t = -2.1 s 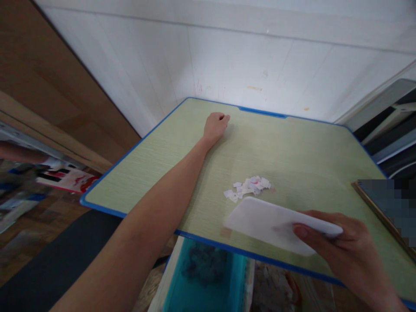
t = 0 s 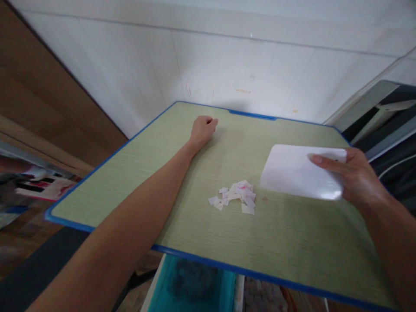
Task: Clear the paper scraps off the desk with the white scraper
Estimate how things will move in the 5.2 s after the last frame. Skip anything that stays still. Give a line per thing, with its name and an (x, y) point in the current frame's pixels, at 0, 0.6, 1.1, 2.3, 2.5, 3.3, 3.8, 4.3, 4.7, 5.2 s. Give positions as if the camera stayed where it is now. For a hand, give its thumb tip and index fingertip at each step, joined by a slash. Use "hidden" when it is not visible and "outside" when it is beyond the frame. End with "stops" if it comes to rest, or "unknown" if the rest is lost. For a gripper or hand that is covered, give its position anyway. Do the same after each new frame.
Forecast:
white plastic scraper: (304, 172) (298, 186) (297, 174) (300, 193) (301, 196) (304, 183) (278, 209) (297, 207) (266, 205) (267, 209)
small brown paper scrap: (264, 199) (266, 215) (267, 217) (267, 217) (267, 217) (267, 217) (263, 246) (262, 250) (262, 250) (239, 246)
right hand: (304, 158)/(311, 164) (298, 167)/(305, 179) (297, 169)/(302, 170) unknown

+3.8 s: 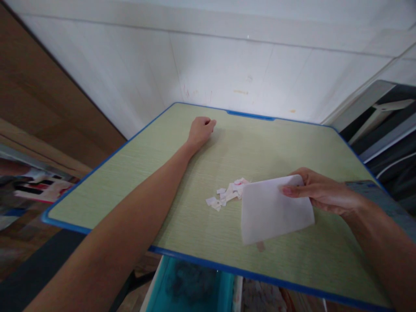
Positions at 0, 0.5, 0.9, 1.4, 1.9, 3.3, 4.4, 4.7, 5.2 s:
white plastic scraper: (276, 209) (294, 207) (264, 206) (264, 209) (259, 205) (298, 181) (298, 226) (299, 199) (300, 227)
small brown paper scrap: (261, 246) (259, 251) (259, 251) (237, 246) (229, 241) hidden hidden hidden hidden
square white paper scrap: (251, 214) (251, 214) (251, 214) (251, 214) (251, 214) (251, 214) (280, 283) hidden hidden
small white paper scrap: hidden hidden hidden hidden hidden hidden (258, 228) (258, 228) (283, 280)
right hand: (280, 199)/(279, 201) (293, 191)/(294, 195) (267, 195)/(268, 195) (265, 201)/(274, 203) (262, 196)/(291, 214) (307, 163)/(309, 174) (300, 200)/(302, 207) (306, 181)/(307, 190) (300, 202)/(304, 208)

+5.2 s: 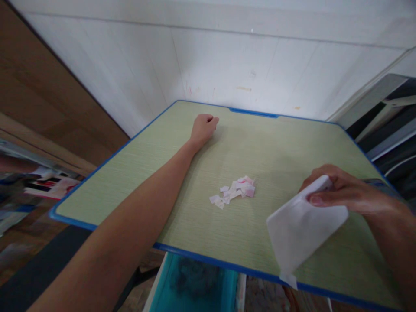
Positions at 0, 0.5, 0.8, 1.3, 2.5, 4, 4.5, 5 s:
white plastic scraper: (306, 225) (303, 196) (301, 180) (295, 182) (295, 181) (278, 187) (272, 196) (258, 200)
brown paper scrap: hidden hidden hidden (251, 184) (248, 208) (234, 221) (227, 221) (215, 230)

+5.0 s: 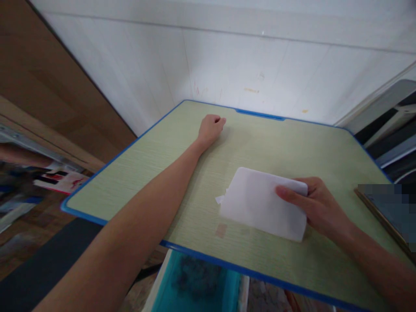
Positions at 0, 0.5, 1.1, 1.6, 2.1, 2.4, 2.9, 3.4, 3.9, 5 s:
white plastic scraper: (265, 203) (241, 232) (263, 201) (310, 186) (316, 187) (313, 190) (316, 214) (336, 253) (316, 172) (333, 216)
small bunch of white paper scraps: hidden hidden hidden (254, 204) (265, 220) (268, 224) (287, 260) (297, 304) hidden hidden
right hand: (271, 190)/(275, 202) (247, 218)/(273, 241) (283, 200)/(288, 214) (319, 172)/(324, 183) (324, 174)/(328, 189) (319, 176)/(330, 192) (322, 196)/(330, 207) (341, 230)/(337, 228) (322, 159)/(322, 165) (336, 193)/(339, 194)

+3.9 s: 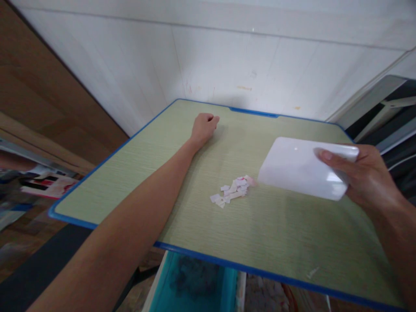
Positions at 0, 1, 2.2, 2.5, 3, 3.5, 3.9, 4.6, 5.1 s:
white plastic scraper: (307, 167) (323, 210) (302, 170) (297, 179) (297, 171) (295, 180) (292, 179) (287, 180) (289, 174)
bunch of brown paper scraps: hidden hidden (256, 199) (255, 207) (250, 214) stops
right hand: (312, 155)/(313, 161) (326, 187)/(329, 188) (309, 157)/(313, 165) (302, 165)/(303, 172) (305, 162)/(305, 169) (301, 167)/(300, 175) (299, 167)/(296, 173) (294, 173)/(292, 177) (297, 166)/(295, 174)

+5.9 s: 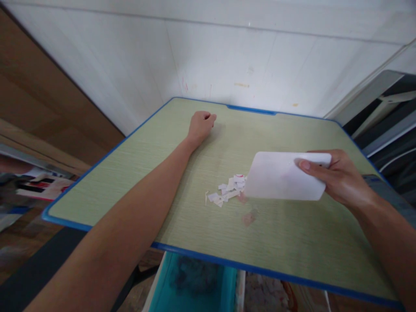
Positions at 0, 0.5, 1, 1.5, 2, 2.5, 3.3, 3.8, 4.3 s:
white plastic scraper: (287, 175) (286, 181) (288, 175) (288, 171) (291, 176) (334, 198) (256, 225) (244, 266) (289, 153)
bunch of brown paper scraps: (250, 218) (246, 218) (244, 220) (244, 220) (244, 220) (244, 220) (214, 251) hidden hidden
right hand: (295, 165)/(294, 173) (293, 169)/(292, 176) (296, 163)/(294, 170) (296, 160)/(298, 169) (298, 162)/(299, 171) (345, 187)/(343, 188) (262, 215)/(268, 230) (246, 274)/(245, 283) (291, 146)/(301, 154)

